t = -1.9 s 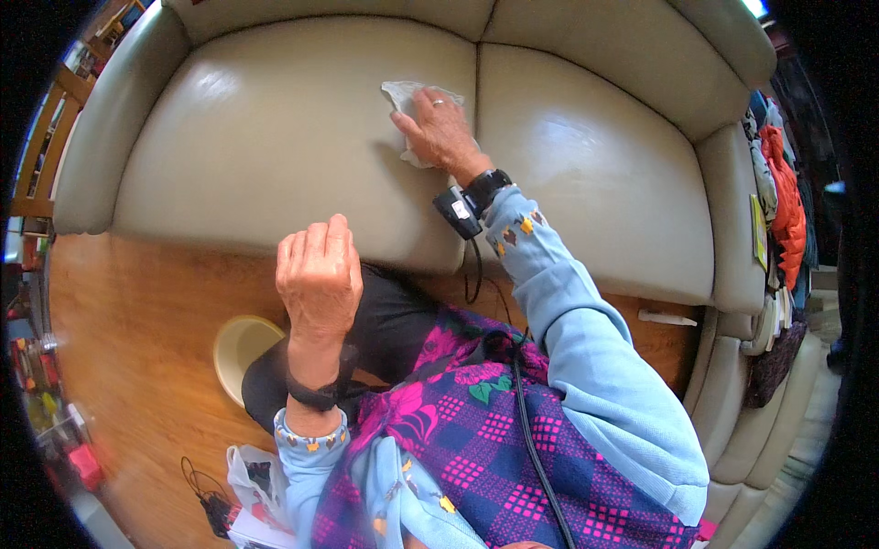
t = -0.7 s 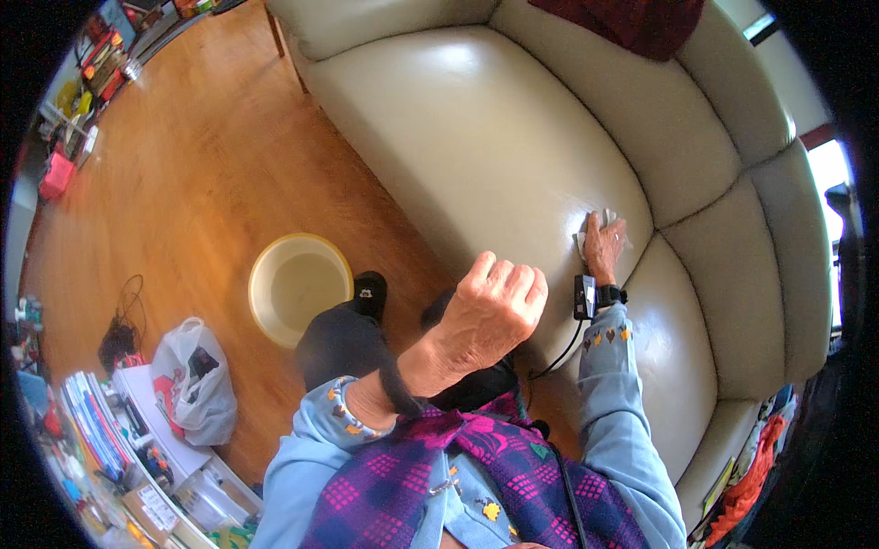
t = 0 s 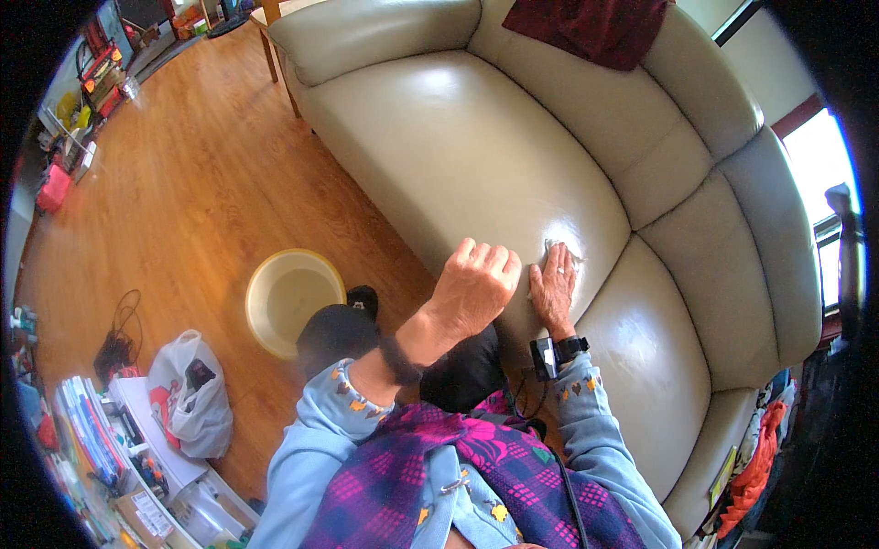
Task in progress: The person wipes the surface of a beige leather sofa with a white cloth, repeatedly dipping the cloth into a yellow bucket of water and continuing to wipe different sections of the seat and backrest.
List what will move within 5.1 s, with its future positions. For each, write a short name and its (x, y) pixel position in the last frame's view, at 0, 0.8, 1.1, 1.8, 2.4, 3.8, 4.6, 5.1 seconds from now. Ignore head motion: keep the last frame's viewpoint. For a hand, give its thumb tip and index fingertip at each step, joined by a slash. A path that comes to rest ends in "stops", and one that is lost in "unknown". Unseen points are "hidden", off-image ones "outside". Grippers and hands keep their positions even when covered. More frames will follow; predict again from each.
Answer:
white cloth: (560, 258) (526, 291) (590, 289) (624, 217) (587, 172) (438, 218) (614, 228) (535, 203)
left hand: (505, 270)/(501, 270) (502, 256)/(496, 255) (503, 261)/(499, 259) (473, 289)/(477, 269) (448, 282)/(452, 262) (480, 230)/(480, 223) (470, 238)/(476, 222) (476, 224)/(479, 214)
right hand: (532, 267)/(557, 245) (508, 308)/(525, 283) (603, 286)/(598, 286) (615, 215)/(616, 220) (578, 169)/(580, 170) (415, 242)/(405, 230) (604, 221)/(609, 213) (528, 223)/(529, 202)

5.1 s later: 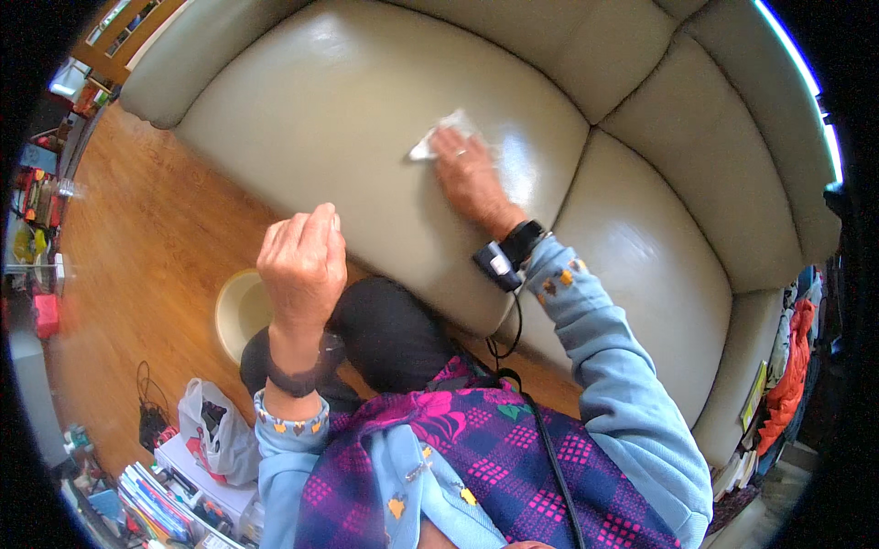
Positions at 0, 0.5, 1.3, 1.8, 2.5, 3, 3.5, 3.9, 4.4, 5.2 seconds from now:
white cloth: (442, 136) (372, 228) (560, 154) (459, 207) (440, 290) (429, 312) (415, 302) (407, 316) (612, 237) (463, 243)
left hand: (332, 220)/(329, 208) (307, 199)/(303, 194) (313, 206)/(312, 197) (325, 209)/(322, 205) (384, 233)/(390, 233) (413, 286)/(419, 283) (375, 255)/(383, 262) (391, 272)/(400, 279) (367, 260)/(383, 261) (359, 273)/(373, 271)
right hand: (441, 164)/(435, 138) (360, 256)/(352, 237) (545, 152)/(548, 142) (443, 234)/(441, 207) (489, 267)/(447, 256) (453, 317)/(429, 289) (467, 338)/(432, 295) (436, 291)/(405, 288) (590, 252)/(593, 249) (428, 257)/(461, 218)

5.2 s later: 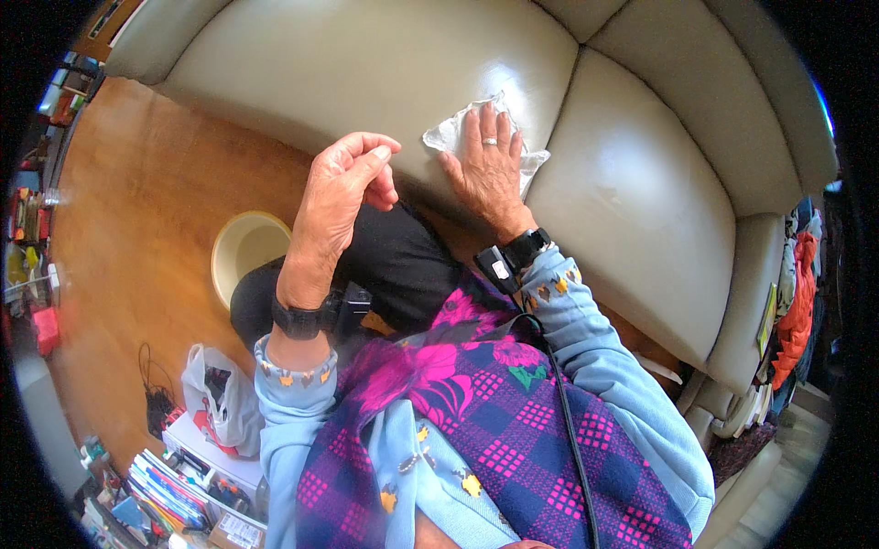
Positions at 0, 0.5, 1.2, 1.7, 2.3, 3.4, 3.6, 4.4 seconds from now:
white cloth: (481, 139) (486, 157) (629, 116) (533, 82) (396, 95) (320, 33) (322, 34) (561, 57)
left hand: (384, 146)/(397, 149) (388, 146)/(401, 150) (367, 139)/(378, 142) (366, 145)/(377, 146) (346, 133)/(359, 133) (438, 155)/(437, 145) (426, 142)/(426, 132) (370, 113)/(377, 115)
right hand: (444, 155)/(476, 115) (457, 195)/(462, 150) (659, 122)/(642, 100) (499, 80)/(515, 59) (351, 150)/(341, 104) (301, 72)/(299, 33) (310, 72)/(307, 38) (544, 67)/(544, 60)

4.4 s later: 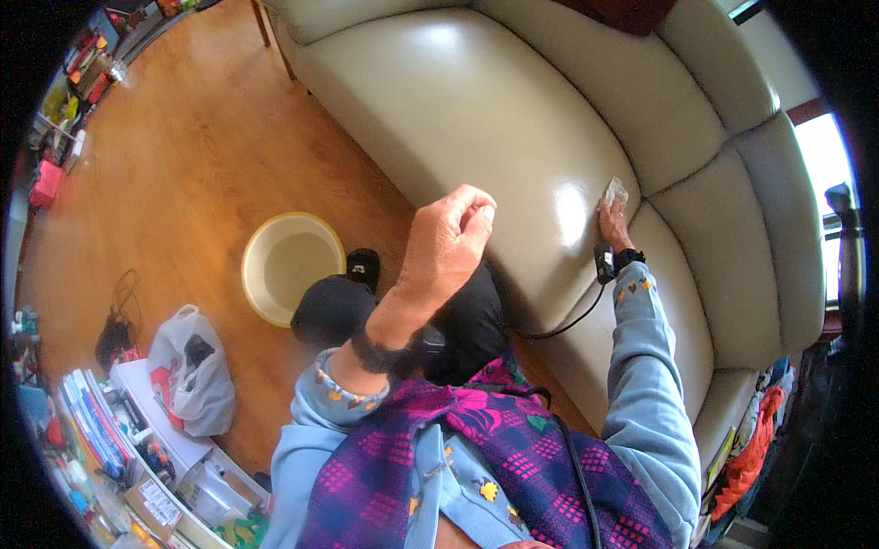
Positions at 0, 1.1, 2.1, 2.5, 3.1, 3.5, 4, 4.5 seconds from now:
white cloth: (614, 198) (487, 68) (497, 86) (591, 169) (592, 200) (553, 278) (513, 247) (453, 160)
left hand: (488, 208)/(490, 210) (477, 266)/(484, 253) (435, 203)/(443, 205) (450, 188)/(455, 191) (424, 174)/(431, 178) (445, 184)/(451, 188) (456, 198)/(460, 202) (471, 214)/(469, 213)
right hand: (597, 202)/(600, 195) (449, 87)/(479, 63) (481, 102)/(502, 85) (573, 179)/(592, 170) (587, 223)/(586, 216) (557, 296)/(557, 276) (491, 276)/(492, 240) (430, 173)/(417, 143)

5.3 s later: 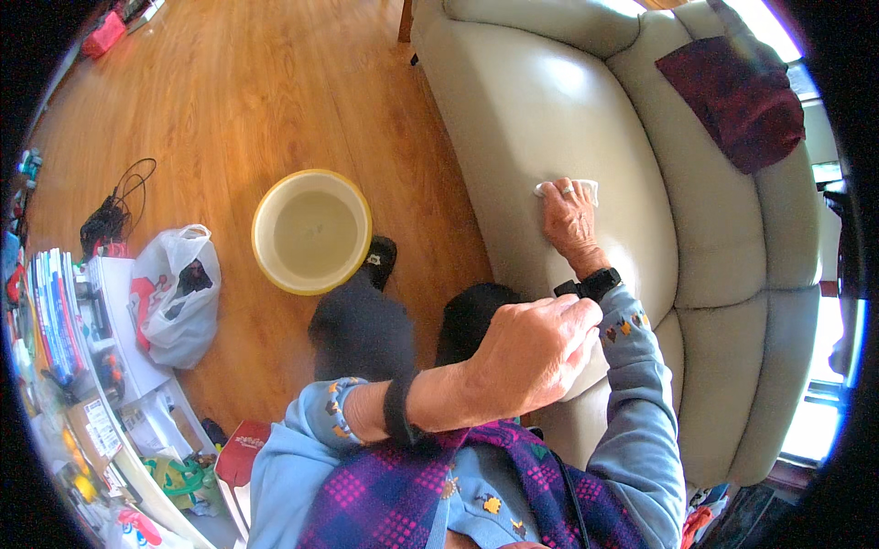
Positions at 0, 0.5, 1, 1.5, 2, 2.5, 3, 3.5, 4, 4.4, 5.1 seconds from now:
white cloth: (567, 192) (503, 51) (503, 48) (443, 29) (444, 53) (474, 153) (444, 51) (455, 62) (502, 216) (529, 347) (546, 84)
left hand: (590, 330)/(591, 321) (584, 335)/(585, 315) (588, 343)/(592, 312) (564, 307)/(567, 275) (574, 314)/(580, 282) (582, 335)/(585, 307) (555, 327)/(559, 299) (548, 303)/(550, 276) (464, 198)/(461, 195) (476, 190)/(473, 188) (495, 222)/(488, 219)
right hand: (546, 195)/(547, 186) (503, 55)/(502, 49) (469, 66)/(484, 44) (443, 56)/(436, 50) (447, 83)/(449, 76) (488, 190)/(487, 176) (452, 69)/(453, 61) (468, 82)/(459, 77) (519, 245)/(513, 235) (545, 384)/(541, 368) (536, 122)/(529, 107)

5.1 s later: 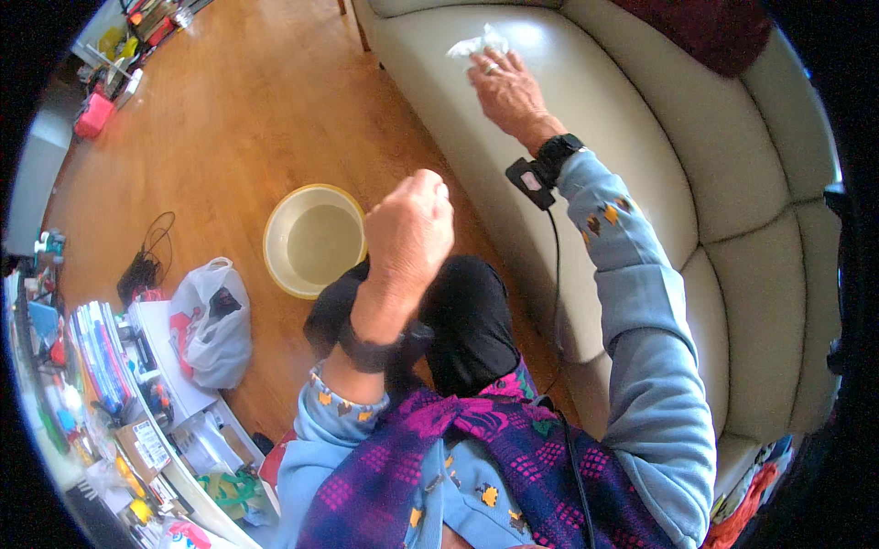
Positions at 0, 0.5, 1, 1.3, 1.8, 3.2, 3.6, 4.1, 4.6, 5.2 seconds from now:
white cloth: (481, 47) (463, 129) (554, 326) (581, 389) (626, 258) (619, 294) (587, 324) (609, 401) (692, 386) (683, 406)
left hand: (438, 185)/(433, 185) (432, 182)/(427, 185) (444, 167)/(435, 169) (455, 175)/(450, 165) (484, 191)/(483, 182) (502, 198)/(492, 189) (507, 194)/(502, 185) (499, 180)/(489, 170) (493, 187)/(488, 178) (500, 190)/(494, 180)
right hand: (482, 85)/(474, 74) (484, 162)/(473, 156) (569, 360)/(561, 343) (583, 416)/(579, 402) (615, 273)/(621, 260) (598, 306)/(600, 301) (572, 344)/(574, 338) (632, 390)/(626, 381) (686, 393)/(690, 387) (688, 412)/(688, 408)

